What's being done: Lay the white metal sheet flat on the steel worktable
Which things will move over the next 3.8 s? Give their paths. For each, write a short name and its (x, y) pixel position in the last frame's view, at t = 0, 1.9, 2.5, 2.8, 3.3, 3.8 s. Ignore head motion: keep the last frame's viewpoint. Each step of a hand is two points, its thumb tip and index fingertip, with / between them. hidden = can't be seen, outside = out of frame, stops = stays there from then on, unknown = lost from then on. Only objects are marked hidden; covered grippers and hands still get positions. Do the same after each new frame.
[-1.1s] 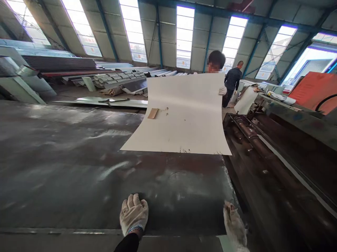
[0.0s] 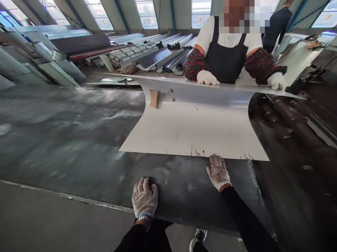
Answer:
white metal sheet: (196, 119) (196, 135) (195, 138) (194, 136) (189, 136) (186, 134)
right hand: (208, 166)/(211, 155) (226, 126)/(235, 126) (218, 138)/(225, 131) (218, 136)/(224, 131) stops

